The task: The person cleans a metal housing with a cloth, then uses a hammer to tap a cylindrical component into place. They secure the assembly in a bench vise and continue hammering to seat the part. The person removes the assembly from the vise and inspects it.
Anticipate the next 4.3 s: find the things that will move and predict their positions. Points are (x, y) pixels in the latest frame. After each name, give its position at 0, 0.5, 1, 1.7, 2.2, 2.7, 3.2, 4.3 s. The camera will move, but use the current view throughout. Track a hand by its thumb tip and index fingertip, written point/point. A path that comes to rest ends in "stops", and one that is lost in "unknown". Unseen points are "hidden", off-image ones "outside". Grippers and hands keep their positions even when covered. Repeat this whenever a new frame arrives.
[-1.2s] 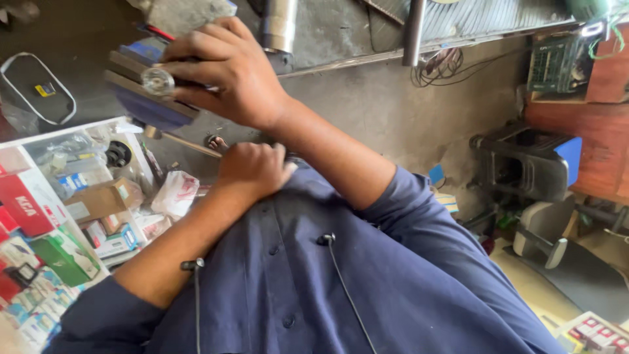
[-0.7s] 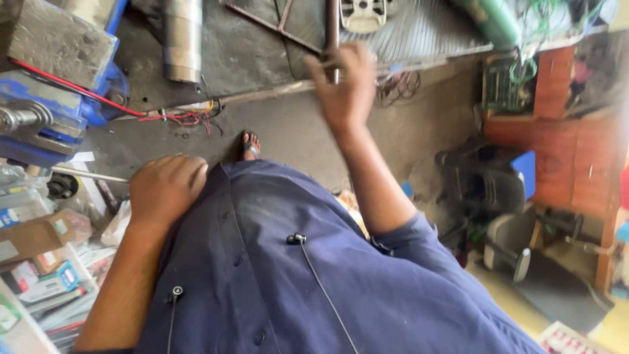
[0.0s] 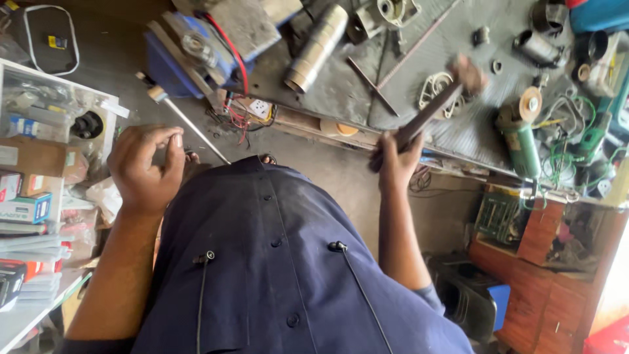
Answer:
red-headed hammer with dark handle: (437, 104) (251, 79) (336, 89) (248, 88) (262, 103) (288, 177) (305, 186) (447, 138)
left hand: (182, 125)/(181, 121) (215, 104)/outside (190, 81)/outside (201, 88)/outside (206, 93)/outside (202, 94)/(215, 30) (166, 84)/(139, 91) (401, 160)/(401, 145)
right hand: (391, 109)/(409, 107) (263, 128)/(277, 106) (244, 116)/(264, 92) (240, 134)/(265, 108) (252, 144)/(274, 119) (272, 194)/(289, 177) (289, 203)/(306, 188) (420, 160)/(459, 131)

